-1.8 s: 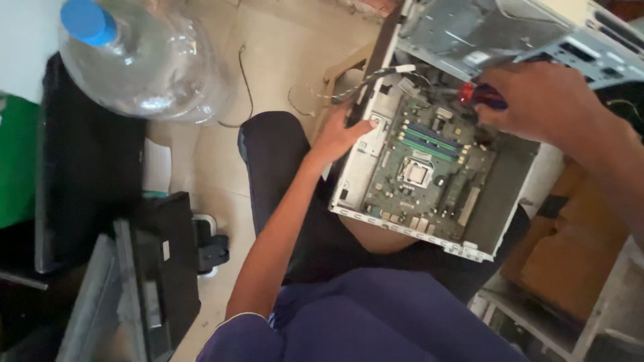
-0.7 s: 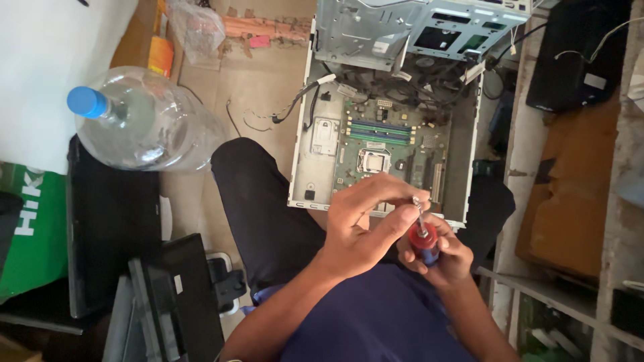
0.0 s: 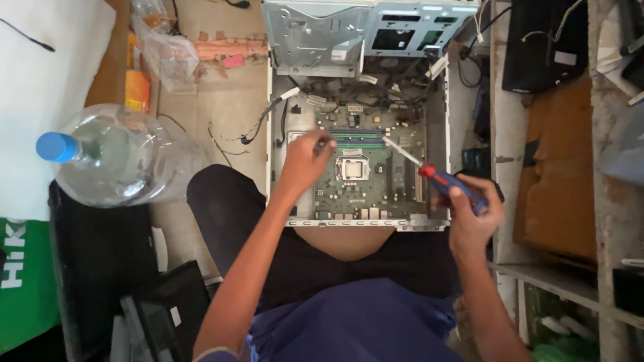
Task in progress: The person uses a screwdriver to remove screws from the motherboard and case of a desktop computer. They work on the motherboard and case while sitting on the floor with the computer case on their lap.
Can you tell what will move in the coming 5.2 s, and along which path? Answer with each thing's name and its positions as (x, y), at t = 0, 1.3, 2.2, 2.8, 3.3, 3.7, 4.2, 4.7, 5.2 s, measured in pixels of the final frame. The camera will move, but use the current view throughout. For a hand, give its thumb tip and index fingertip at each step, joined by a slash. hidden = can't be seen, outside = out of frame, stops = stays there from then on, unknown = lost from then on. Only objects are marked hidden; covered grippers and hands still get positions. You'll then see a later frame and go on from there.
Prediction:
red and blue screwdriver: (433, 173) (434, 107) (429, 111) (417, 78) (415, 75) (405, 89) (409, 79) (413, 91) (410, 88)
left hand: (333, 145)/(330, 139) (334, 137)/(329, 117) (335, 136)/(330, 114) (340, 124)/(337, 108) (411, 97)/(415, 70) (402, 99)/(404, 89) (408, 99)/(410, 65) (419, 103)/(414, 89) (415, 101)/(417, 75)
right hand: (453, 190)/(459, 181) (440, 103)/(457, 103) (431, 105)/(450, 104) (414, 63)/(440, 58) (406, 80)/(423, 56) (400, 71)/(435, 62) (409, 84)/(414, 64) (419, 73)/(442, 79) (442, 23)/(446, 56)

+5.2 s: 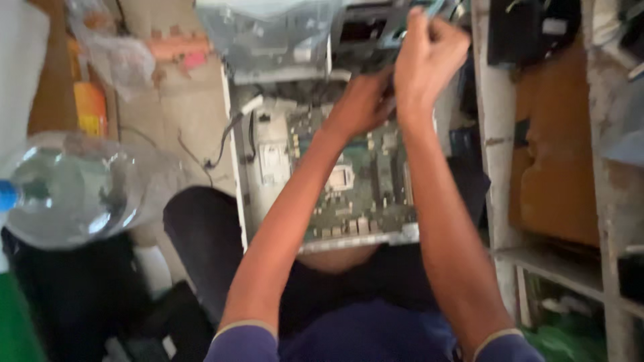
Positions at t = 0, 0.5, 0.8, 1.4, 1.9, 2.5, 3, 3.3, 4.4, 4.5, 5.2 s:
red and blue screwdriver: (394, 82) (404, 76) (403, 77) (417, 86) (417, 98) (408, 85) (401, 83) (398, 78) (391, 60) (392, 63) (397, 60)
left hand: (402, 95)/(403, 64) (405, 90)/(403, 72) (412, 91)/(400, 82) (408, 102)/(408, 83) (411, 108)/(411, 100) (411, 102)/(411, 90) (403, 100)/(403, 94) (394, 96)/(393, 87) (392, 82)/(391, 60) (394, 82)/(390, 67) (396, 84)/(395, 71)
right hand: (427, 4)/(434, 44) (404, 23)/(421, 55) (393, 44)/(403, 51) (409, 86)/(423, 97) (413, 97)/(427, 99) (413, 78)/(397, 59) (382, 68)/(398, 50) (392, 62)/(421, 41) (390, 67)/(425, 37) (386, 57)/(426, 40) (395, 55)/(431, 41)

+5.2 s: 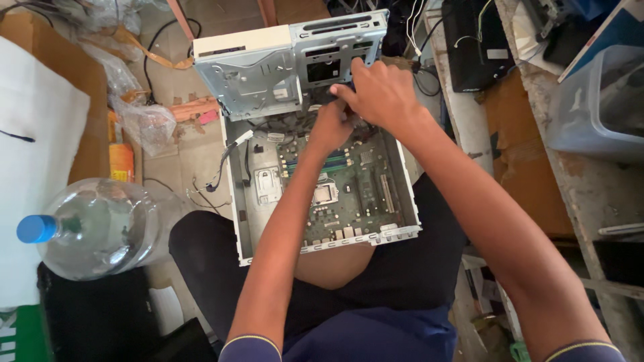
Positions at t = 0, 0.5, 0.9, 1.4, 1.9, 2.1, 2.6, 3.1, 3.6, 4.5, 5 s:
right hand: (339, 91)/(365, 78) (336, 97)/(364, 79) (341, 101)/(352, 74) (349, 106)/(351, 78) (351, 105)/(355, 78) (340, 107)/(361, 80) (349, 107)/(358, 77) (348, 99)/(358, 77) (350, 102)/(356, 82) (343, 104)/(361, 78) (344, 109)/(353, 73)

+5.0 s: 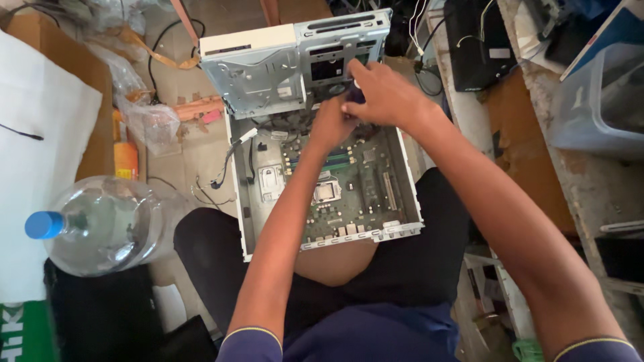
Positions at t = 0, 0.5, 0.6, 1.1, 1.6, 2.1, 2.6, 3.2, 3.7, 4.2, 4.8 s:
right hand: (347, 109)/(354, 74) (353, 107)/(350, 80) (343, 106)/(357, 74) (349, 106)/(358, 71) (357, 104)/(354, 81) (359, 106)/(351, 86) (354, 104)/(354, 80) (359, 100)/(360, 66) (358, 107)/(355, 74) (356, 99)/(362, 74) (363, 105)/(357, 77)

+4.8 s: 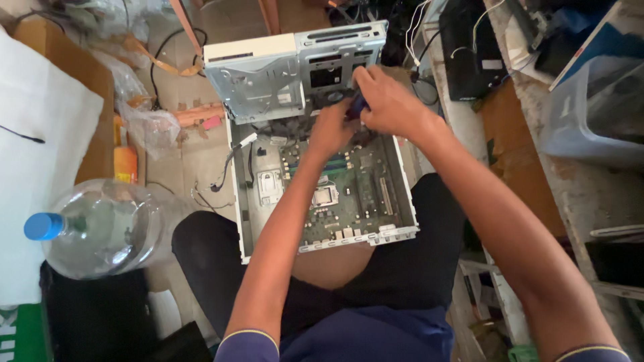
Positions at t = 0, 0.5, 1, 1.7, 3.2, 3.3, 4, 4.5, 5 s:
red and blue screwdriver: (354, 109) (331, 106) (291, 145) (284, 140) (289, 146) (288, 145) (290, 146) (296, 148) (325, 167)
left hand: (358, 121)/(356, 100) (345, 123)/(337, 111) (308, 148)/(302, 137) (301, 146)/(292, 137) (306, 149)/(299, 138) (306, 149)/(298, 138) (307, 150)/(299, 139) (311, 153)/(303, 142) (322, 176)/(324, 154)
right hand: (365, 107)/(360, 80) (383, 122)/(382, 113) (357, 140)/(357, 137) (357, 136)/(358, 138) (594, 187)/(601, 189) (593, 187)/(600, 189) (590, 183)/(598, 184) (525, 164)/(533, 163) (315, 183)/(325, 157)

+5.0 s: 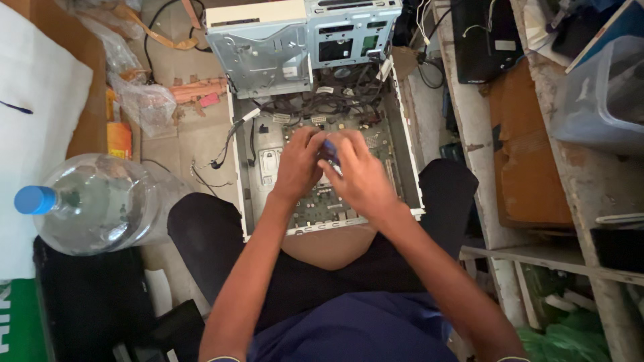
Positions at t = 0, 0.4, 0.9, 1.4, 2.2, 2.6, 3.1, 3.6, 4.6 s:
red and blue screwdriver: (328, 149) (399, 134) (404, 141) (393, 139) (373, 129) (370, 126) (377, 123) (377, 123) (369, 129)
left hand: (324, 158)/(327, 135) (334, 152)/(328, 134) (329, 150)/(326, 134) (329, 150)/(325, 135) (328, 149)/(325, 134) (329, 148)/(325, 134) (328, 148)/(324, 137) (329, 149)/(324, 138) (343, 146)/(340, 128)
right hand: (318, 164)/(329, 137) (409, 131)/(425, 122) (409, 136)/(425, 127) (395, 132)/(409, 124) (371, 131)/(378, 115) (366, 113)/(386, 102) (376, 112)/(396, 97) (373, 112)/(394, 92) (361, 120)/(385, 98)

